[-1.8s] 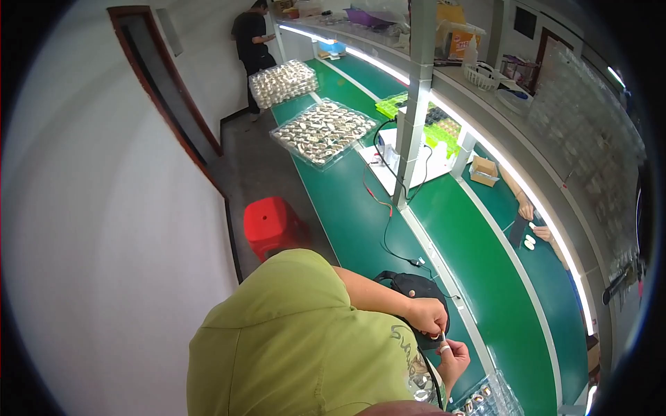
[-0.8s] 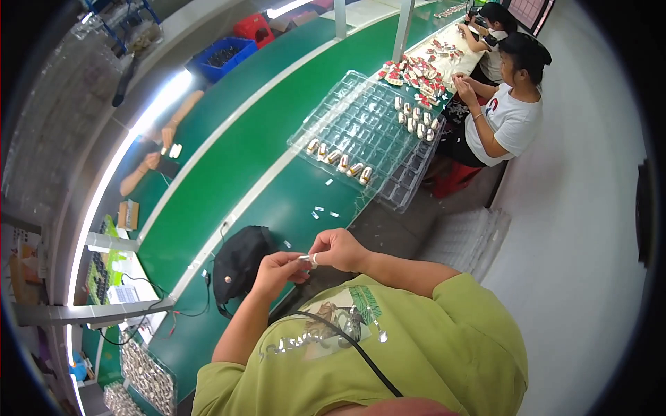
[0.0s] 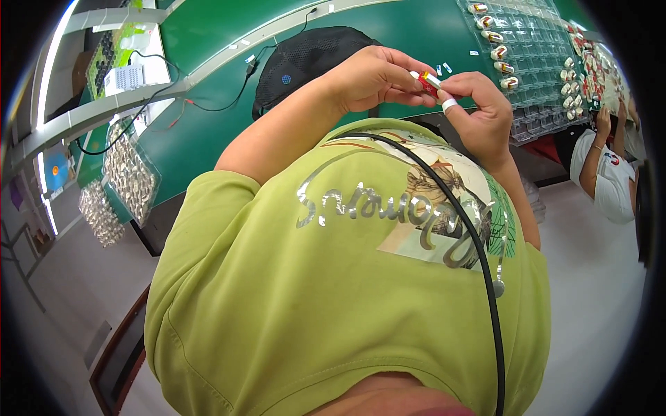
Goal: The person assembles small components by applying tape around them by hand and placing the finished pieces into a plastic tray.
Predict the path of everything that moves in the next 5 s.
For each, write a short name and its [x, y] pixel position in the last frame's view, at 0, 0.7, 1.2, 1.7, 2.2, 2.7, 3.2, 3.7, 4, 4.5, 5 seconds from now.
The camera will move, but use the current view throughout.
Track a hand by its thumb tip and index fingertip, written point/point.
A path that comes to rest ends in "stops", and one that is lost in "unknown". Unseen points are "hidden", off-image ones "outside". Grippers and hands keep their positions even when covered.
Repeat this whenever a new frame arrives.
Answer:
small white component with taped battery: [427, 82] [456, 83] [432, 67] [427, 78] [424, 71] [422, 73] [428, 74] [436, 64] [426, 72] [425, 73] [452, 89]
left hand: [417, 82]/[434, 77] [446, 74]/[449, 73] [425, 60]/[429, 61] [419, 70]/[424, 67] [413, 73]/[429, 61] [411, 74]/[429, 64] [420, 64]/[427, 61] [419, 55]/[426, 50] [411, 65]/[415, 57] [416, 71]/[419, 63] [428, 89]/[421, 79]
right hand: [448, 95]/[448, 89] [468, 90]/[471, 87] [448, 76]/[449, 69] [440, 83]/[442, 78] [447, 81]/[447, 76] [447, 88]/[447, 81] [444, 86]/[442, 79] [452, 75]/[445, 55] [427, 76]/[426, 66] [425, 79]/[426, 71] [454, 102]/[454, 90]

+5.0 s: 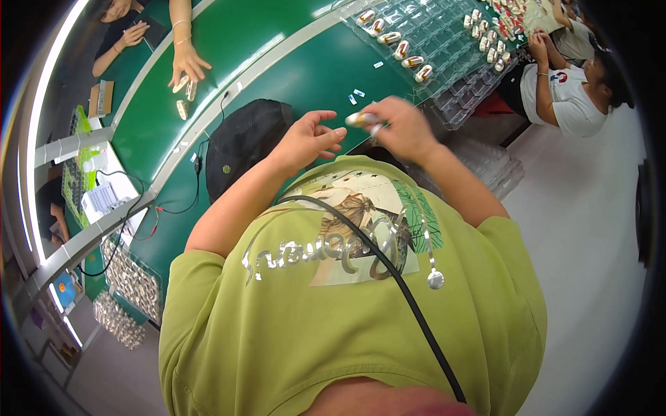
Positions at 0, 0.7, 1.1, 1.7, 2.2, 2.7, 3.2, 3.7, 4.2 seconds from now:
small white component with taped battery: [362, 121] [433, 88] stops
small white oval component: hidden hidden hidden hidden [333, 68] [364, 4] [357, 10] stops
small white oval component: hidden hidden hidden [251, 83] [317, 95] [297, 98] [277, 101] [276, 92] [319, 89]
small white oval component: hidden hidden hidden [263, 100] [316, 110] [299, 113] [280, 115] [263, 102] hidden
left hand: [342, 130]/[337, 120] [255, 119]/[248, 115] [204, 83]/[172, 86] [250, 75]/[268, 70] [317, 84]/[333, 89] [303, 93]/[307, 91] [275, 92]/[285, 95] [277, 87]/[273, 84] [330, 93]/[313, 73]
right hand: [373, 128]/[368, 117] [447, 92]/[439, 82] [442, 113]/[440, 102] [352, 92]/[347, 85] [342, 65]/[332, 61] [375, 5]/outside [363, 8]/[360, 8] [362, 12]/[344, 4] [323, 88]/[322, 87]

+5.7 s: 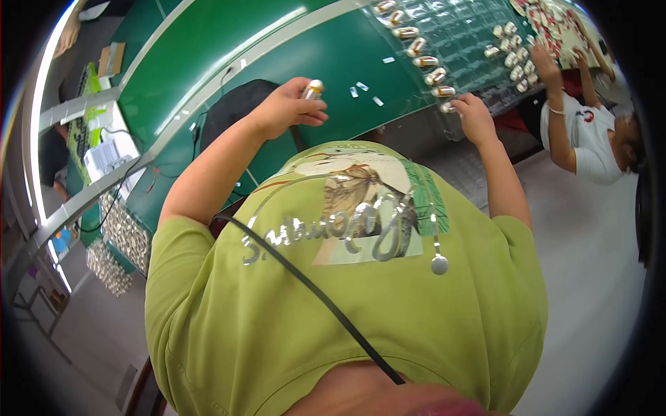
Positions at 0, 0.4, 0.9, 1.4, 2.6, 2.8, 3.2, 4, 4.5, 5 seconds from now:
small white oval component: [313, 92] [333, 101] [450, 106] [463, 123] hidden hidden hidden hidden hidden hidden
metal tweezers: hidden hidden hidden [177, 145] [225, 73] [218, 66] outside hidden hidden hidden
left hand: [323, 102]/[321, 91] [341, 120]/[340, 86] [289, 107]/[290, 92] [214, 129]/[213, 123] [210, 99]/[209, 101] [205, 93]/[204, 95] [150, 112]/[143, 105] [152, 155]/[152, 151] [158, 155]/[159, 151] [158, 161]/[160, 158]
right hand: [463, 111]/[456, 104] [360, 111]/[350, 95] [451, 113]/[449, 102] [473, 125]/[468, 115] [236, 58]/[232, 60] [229, 36]/[227, 39] outside unknown

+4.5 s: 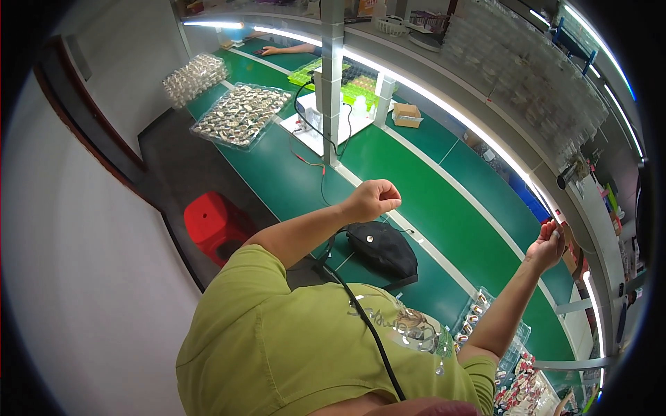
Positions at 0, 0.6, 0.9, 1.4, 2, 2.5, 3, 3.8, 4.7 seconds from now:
metal tweezers: [543, 206] [541, 200] [538, 194] [531, 183] [520, 171] [505, 162] hidden hidden hidden
left hand: [398, 203]/[397, 202] [392, 203]/[392, 202] [391, 207]/[390, 205] [392, 211]/[392, 210] [398, 214]/[398, 213] [399, 215]/[399, 214] [399, 216]/[397, 215] [385, 217]/[383, 215] [373, 216]/[372, 216]
right hand: [558, 229]/[559, 222] [552, 223]/[554, 216] [550, 216]/[551, 211] [542, 195]/[542, 200] [535, 186]/[536, 189] [520, 182]/[520, 189] [516, 164]/[507, 160] [513, 171]/[504, 168] [455, 359]/[483, 370]

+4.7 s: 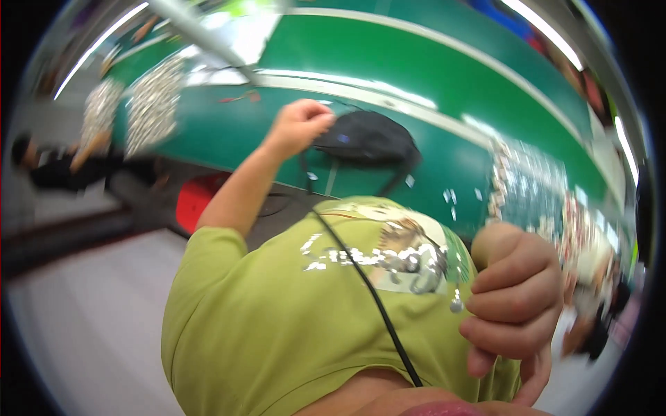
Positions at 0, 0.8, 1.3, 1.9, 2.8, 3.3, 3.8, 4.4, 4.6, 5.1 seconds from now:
white component with red circuit board: hidden hidden hidden hidden hidden hidden [433, 171] [438, 154] [444, 144] [443, 135]
white component with red circuit board: hidden hidden hidden hidden hidden [523, 213] [430, 188] stops
white component with red circuit board: hidden hidden hidden hidden hidden [521, 193] [450, 161] hidden hidden hidden
left hand: [331, 118]/[331, 118] [390, 146]/[388, 143] [370, 145]/[367, 143] [362, 159]/[357, 157] [367, 163]/[359, 161] [377, 140]/[371, 140] [396, 138]/[393, 135] [427, 138]/[426, 146] [430, 144]/[433, 148] [432, 149]/[434, 150]
right hand: [472, 373]/[495, 414] [507, 221]/[511, 215] [551, 256]/[554, 257] [549, 250]/[553, 253] [559, 249]/[562, 242] [516, 201]/[520, 189] [446, 169]/[455, 166] [448, 162]/[445, 149] [454, 158]/[452, 144] [437, 156]/[437, 155]

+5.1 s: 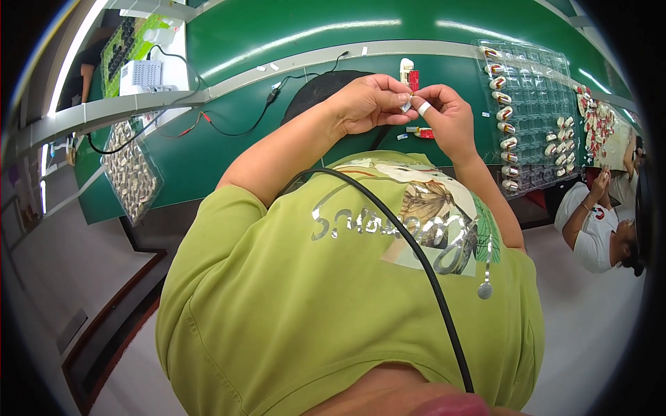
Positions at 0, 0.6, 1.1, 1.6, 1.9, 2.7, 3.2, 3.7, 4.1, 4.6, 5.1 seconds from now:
white component with red circuit board: [409, 75] [409, 75] [409, 75] [409, 75] [414, 80] [406, 106] [408, 117] [407, 117] [407, 116] [414, 118] [417, 113]
left hand: [405, 95]/[408, 93] [404, 100]/[406, 96] [408, 102]/[410, 99] [410, 98]/[408, 94] [409, 97]/[408, 96] [413, 115]/[409, 105] [407, 112]/[408, 109] [400, 113]/[416, 108] [404, 116]/[419, 108] [409, 110]/[417, 108] [413, 109]/[420, 103]
right hand: [415, 100]/[414, 97] [413, 118]/[408, 108] [415, 117]/[413, 107] [414, 118]/[414, 113] [451, 109]/[454, 111] [428, 112]/[429, 101] [425, 129]/[425, 120] [424, 130]/[422, 121] [425, 132]/[422, 120] [424, 128]/[421, 115] [425, 122]/[426, 109]

